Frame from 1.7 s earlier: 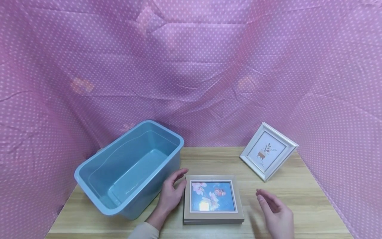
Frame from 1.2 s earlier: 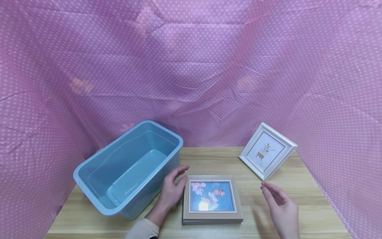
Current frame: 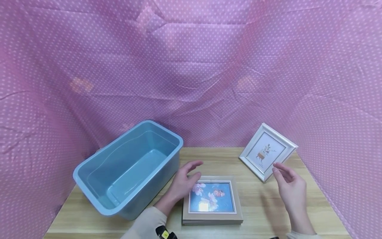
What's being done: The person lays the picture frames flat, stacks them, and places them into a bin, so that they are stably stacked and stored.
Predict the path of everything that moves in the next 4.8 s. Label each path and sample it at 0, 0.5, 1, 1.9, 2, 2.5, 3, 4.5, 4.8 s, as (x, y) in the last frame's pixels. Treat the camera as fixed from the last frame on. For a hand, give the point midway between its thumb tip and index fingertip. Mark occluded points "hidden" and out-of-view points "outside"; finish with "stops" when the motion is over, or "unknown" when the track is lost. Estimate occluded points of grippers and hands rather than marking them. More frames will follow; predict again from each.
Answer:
white picture frame with deer print: (268, 152) (268, 152) (268, 152) (267, 152) (267, 152) (271, 154) (272, 154) (257, 158) (254, 159)
left hand: (198, 166) (208, 164) (217, 164) (221, 161) (221, 161) (218, 160) (217, 160) (222, 156) (220, 156)
right hand: (272, 165) (282, 163) (289, 161) (283, 156) (283, 156) (288, 158) (290, 156) (281, 154) (278, 155)

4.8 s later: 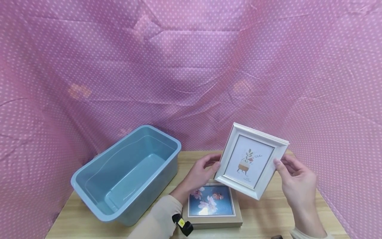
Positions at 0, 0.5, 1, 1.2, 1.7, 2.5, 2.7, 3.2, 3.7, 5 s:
white picture frame with deer print: (251, 161) (246, 162) (243, 163) (242, 164) (237, 167) (236, 168) (236, 168) (238, 166) (238, 166) (230, 167)
left hand: (218, 158) (216, 160) (215, 161) (215, 162) (211, 164) (209, 166) (209, 166) (206, 177) (205, 184) (193, 180)
right hand: (274, 156) (270, 158) (266, 159) (266, 159) (261, 160) stops

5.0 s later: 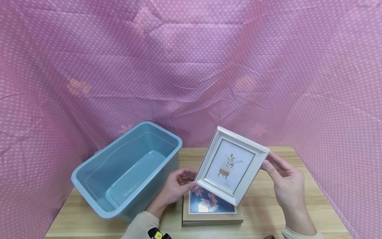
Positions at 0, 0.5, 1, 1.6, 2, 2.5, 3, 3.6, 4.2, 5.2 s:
white picture frame with deer print: (232, 165) (227, 168) (224, 168) (222, 169) (221, 172) (221, 174) (220, 176) (220, 177) (219, 180) (216, 184)
left hand: (194, 178) (188, 177) (182, 174) (179, 171) (178, 171) (177, 170) (177, 169) (177, 168) (178, 168) (180, 167)
right hand: (262, 157) (261, 160) (258, 165) (257, 172) (257, 177) (256, 180) (255, 185) (254, 189) (253, 194) (247, 203)

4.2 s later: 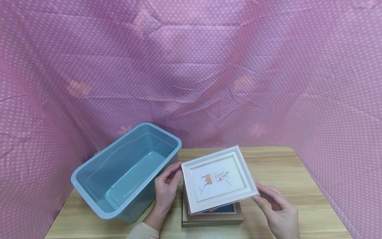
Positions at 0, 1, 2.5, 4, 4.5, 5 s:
white picture frame with deer print: (218, 179) (215, 183) (212, 192) stops
left hand: (178, 167) (179, 167) (182, 176) (176, 181) (178, 181) (179, 183)
right hand: (253, 193) (247, 202) (238, 211) (239, 179) (236, 178) (235, 180)

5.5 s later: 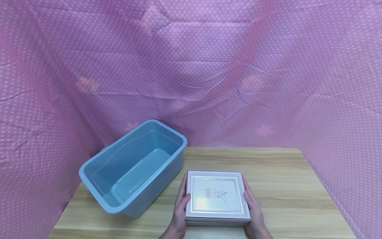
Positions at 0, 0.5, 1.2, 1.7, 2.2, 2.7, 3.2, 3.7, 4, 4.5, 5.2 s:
white picture frame with deer print: (217, 194) (216, 192) (215, 191) (214, 190) (215, 187) (214, 184) (213, 178) (209, 170) (204, 165) (193, 161) (164, 154)
stacked beige picture frames with blue floral print: (217, 222) (216, 221) (215, 221) (215, 220) (215, 220) (214, 217) (214, 212) (212, 205) (206, 200) (196, 197) (169, 188)
left hand: (185, 181) (185, 179) (183, 179) (183, 178) (184, 178) (182, 174) (180, 169) (175, 162) (167, 158) (156, 154) (126, 151)
right hand: (240, 182) (241, 180) (241, 178) (240, 176) (240, 175) (239, 170) (239, 163) (237, 154) (231, 148) (220, 143) (190, 133)

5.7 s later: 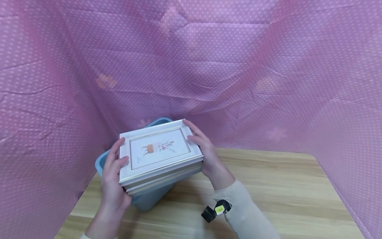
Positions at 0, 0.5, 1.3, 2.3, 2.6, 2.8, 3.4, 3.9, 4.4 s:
white picture frame with deer print: (159, 148) (148, 146) (139, 145) (139, 146) (140, 145) (142, 146) (145, 147) (146, 148) (147, 149)
stacked beige picture frames with blue floral print: (164, 180) (154, 176) (147, 173) (150, 171) (151, 169) (153, 170) (154, 171) stops
left hand: (124, 146) (112, 146) (104, 148) (115, 152) (115, 150) (118, 151) (125, 152) (127, 154) (128, 154)
right hand: (183, 128) (170, 125) (159, 125) (156, 128) (156, 127) (157, 127) (155, 132) (156, 133) (156, 135)

